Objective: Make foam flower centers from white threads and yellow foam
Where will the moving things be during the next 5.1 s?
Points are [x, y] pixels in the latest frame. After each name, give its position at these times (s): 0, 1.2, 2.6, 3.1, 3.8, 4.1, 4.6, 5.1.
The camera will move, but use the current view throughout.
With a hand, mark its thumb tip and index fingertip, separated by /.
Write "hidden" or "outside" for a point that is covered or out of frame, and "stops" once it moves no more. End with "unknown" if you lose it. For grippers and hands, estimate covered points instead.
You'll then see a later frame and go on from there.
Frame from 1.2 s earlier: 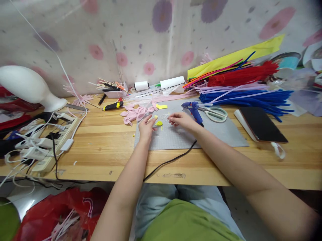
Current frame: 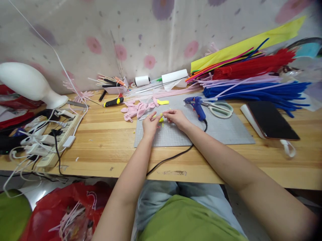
white threads tipped with yellow foam: [162, 114] [169, 111] [169, 112] [163, 111] [149, 113] [148, 112] [148, 109] [146, 108]
left hand: [161, 116]/[156, 111] [150, 116]/[148, 117] [148, 116]/[149, 117] [148, 117]/[148, 116] [148, 116]/[148, 117] [146, 114]/[146, 114] [147, 112]/[147, 112] [140, 109]/[139, 111]
right hand: [163, 115]/[163, 115] [171, 112]/[170, 112] [171, 112]/[171, 112] [163, 108]/[164, 107] [151, 110]/[152, 106] [151, 110]/[152, 106] [151, 107]/[151, 105] [148, 108]/[148, 106]

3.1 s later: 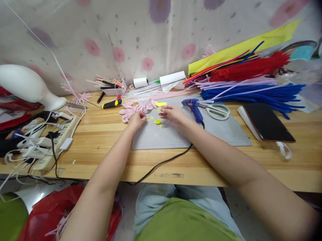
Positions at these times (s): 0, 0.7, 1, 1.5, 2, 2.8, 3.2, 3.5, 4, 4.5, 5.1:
white threads tipped with yellow foam: [160, 113] [146, 115] [145, 114] [146, 111] [144, 110] [145, 112] [159, 107] [165, 115] [165, 118] stops
left hand: [145, 119]/[146, 118] [146, 118]/[146, 119] [144, 116]/[144, 116] [145, 114]/[145, 114] [137, 111]/[137, 113] [114, 103]/[114, 101] [157, 112]/[154, 111] [164, 116]/[160, 112] [165, 119]/[160, 115] [164, 119]/[160, 116] [164, 120]/[163, 120]
right hand: [161, 110]/[162, 109] [148, 113]/[149, 109] [148, 112]/[149, 109] [149, 109]/[149, 107] [146, 110]/[145, 108] [147, 110]/[146, 108] [161, 108]/[161, 107] [167, 115]/[167, 114] [166, 117]/[166, 117] stops

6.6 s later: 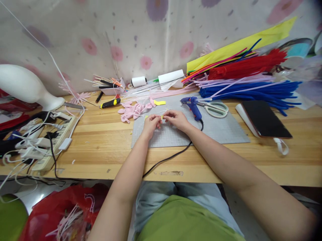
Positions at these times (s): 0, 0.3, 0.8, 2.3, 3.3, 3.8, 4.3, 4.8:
right hand: [163, 118]/[163, 118] [164, 117]/[162, 118] [165, 116]/[163, 119] [166, 112]/[169, 120] [165, 109]/[171, 121] [167, 108]/[168, 120] [165, 114]/[168, 118] [165, 114]/[168, 118]

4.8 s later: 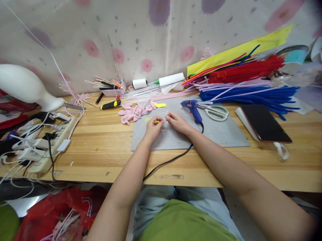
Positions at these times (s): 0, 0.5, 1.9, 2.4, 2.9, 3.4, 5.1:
left hand: [164, 121]/[163, 122] [161, 122]/[156, 110] [164, 120]/[163, 120] [165, 120]/[164, 121] [165, 119]/[163, 121] [165, 119]/[164, 118] [156, 114]/[154, 117]
right hand: [165, 117]/[168, 121] [165, 116]/[167, 120] [165, 116]/[167, 121] [165, 116]/[167, 121] [165, 114]/[167, 121] [164, 113]/[167, 121] [187, 116]/[194, 115]

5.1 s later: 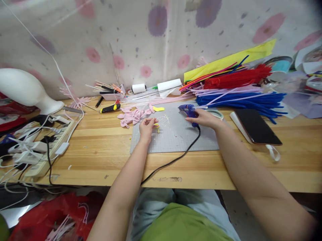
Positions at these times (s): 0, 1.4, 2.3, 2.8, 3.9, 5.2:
blue hot glue gun: [190, 112] [176, 119] [177, 119] [176, 119] [183, 112] [188, 110]
left hand: [155, 118]/[153, 120] [157, 123]/[157, 124] [157, 123]/[157, 125] [158, 123]/[158, 125] [159, 122]/[159, 123] [161, 122]/[160, 124]
right hand: [185, 120]/[191, 118] [171, 125]/[178, 129] [172, 124]/[177, 128] [171, 126]/[176, 128] [177, 118]/[181, 121] [160, 119]/[162, 122]

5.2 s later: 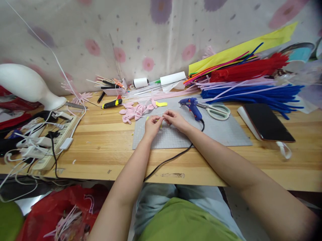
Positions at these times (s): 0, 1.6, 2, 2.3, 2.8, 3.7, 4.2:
left hand: [163, 118]/[163, 120] [163, 119]/[162, 121] [162, 118]/[162, 120] [161, 113]/[162, 117] [167, 120]/[165, 118] [162, 117]/[159, 119] [156, 118]/[156, 118]
right hand: [162, 115]/[165, 117] [164, 115]/[167, 120] [165, 115]/[164, 120] [165, 115]/[166, 119] [166, 116]/[166, 120] [206, 113]/[207, 116] [216, 115]/[216, 111]

